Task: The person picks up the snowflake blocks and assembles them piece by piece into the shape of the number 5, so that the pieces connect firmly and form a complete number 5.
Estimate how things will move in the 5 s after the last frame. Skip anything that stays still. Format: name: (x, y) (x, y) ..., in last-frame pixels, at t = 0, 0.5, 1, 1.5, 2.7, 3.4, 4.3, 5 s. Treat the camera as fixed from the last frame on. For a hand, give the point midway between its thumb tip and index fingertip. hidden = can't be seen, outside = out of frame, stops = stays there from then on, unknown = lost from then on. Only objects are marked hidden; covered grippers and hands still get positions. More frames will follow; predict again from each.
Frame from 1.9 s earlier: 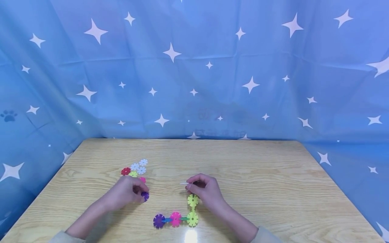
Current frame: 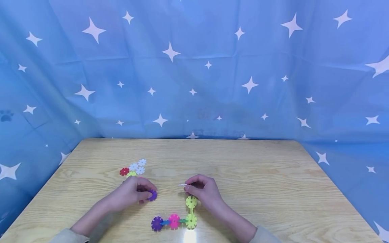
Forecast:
purple snowflake block: (152, 195) (164, 191) (172, 187) (175, 188) (176, 192) (177, 188) stops
left hand: (159, 194) (170, 190) (177, 187) (179, 187) (182, 191) (182, 188) stops

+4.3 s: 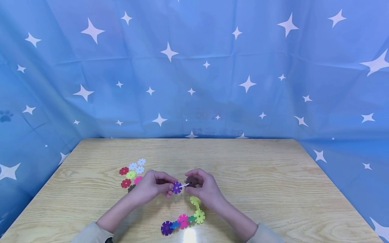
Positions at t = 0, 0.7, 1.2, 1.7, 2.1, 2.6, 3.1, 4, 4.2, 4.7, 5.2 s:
brown snowflake block: (132, 188) (132, 188) (132, 188) (132, 188) (133, 189) (133, 188) (133, 190) (150, 187) (158, 187) (169, 185) (171, 186)
left hand: (180, 186) (181, 186) (163, 183) (148, 182) (140, 188) (139, 190) (140, 193) (156, 187) (163, 186) (174, 184) (174, 186)
right hand: (190, 183) (185, 189) (185, 189) (186, 189) (186, 188) (185, 189) stops

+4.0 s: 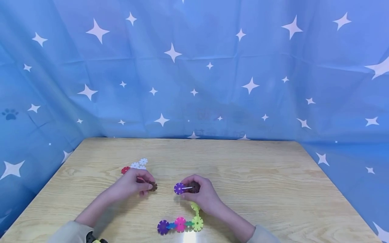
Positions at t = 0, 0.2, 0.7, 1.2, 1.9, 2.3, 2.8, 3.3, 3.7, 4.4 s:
purple snowflake block: (179, 188) (179, 189) (179, 189) (180, 190) (178, 192) (178, 193) (178, 194) (178, 196) (178, 194) (180, 193)
brown snowflake block: (153, 187) (160, 187) (171, 185) (173, 186) (172, 186) (172, 188) (171, 189) (172, 192) (172, 189) (172, 188)
left hand: (158, 187) (165, 186) (176, 185) (176, 186) (175, 187) (176, 189) (175, 191) (176, 193) (176, 191) (176, 187)

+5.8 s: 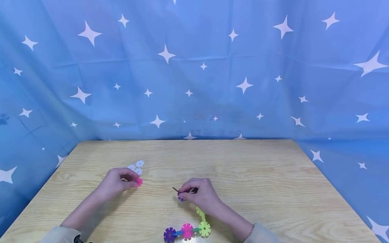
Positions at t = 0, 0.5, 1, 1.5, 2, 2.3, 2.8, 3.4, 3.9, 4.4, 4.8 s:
pink snowflake block: (138, 182) (138, 182) (139, 186) (151, 188) (165, 189) (167, 190) (166, 192) (168, 191) (168, 189) stops
left hand: (144, 182) (144, 184) (146, 186) (157, 186) (170, 188) (173, 187) (173, 188) (175, 186) stops

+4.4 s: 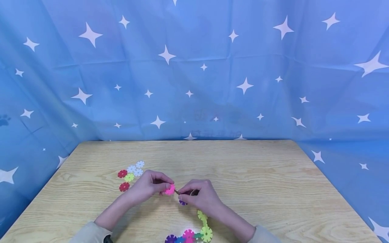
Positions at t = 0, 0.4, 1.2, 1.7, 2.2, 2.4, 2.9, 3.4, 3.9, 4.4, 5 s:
left hand: (176, 186) (176, 185) (177, 186) (177, 187) (178, 180) (177, 182) (178, 185) (178, 184) (178, 183) (179, 185) (162, 180)

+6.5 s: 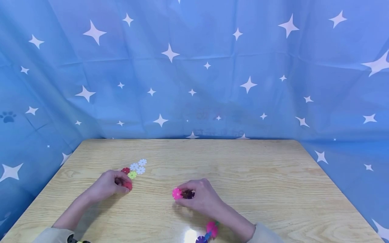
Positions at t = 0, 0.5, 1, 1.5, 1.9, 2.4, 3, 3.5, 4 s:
multicolored snowflake block assembly: (213, 212) (214, 209) (215, 207) (215, 203) (215, 201) (215, 200) (217, 200) (218, 198) (217, 192)
pink snowflake block: (177, 194) (177, 198) (178, 196) (179, 195) (179, 196) (180, 198) (181, 201) (182, 199) (183, 203)
red snowflake block: (128, 186) (147, 193) (165, 192) (170, 192) (172, 192) (173, 193) (175, 197) stops
left hand: (135, 189) (151, 192) (168, 193) (174, 192) (176, 192) (175, 193) (177, 198) (178, 197) (172, 199)

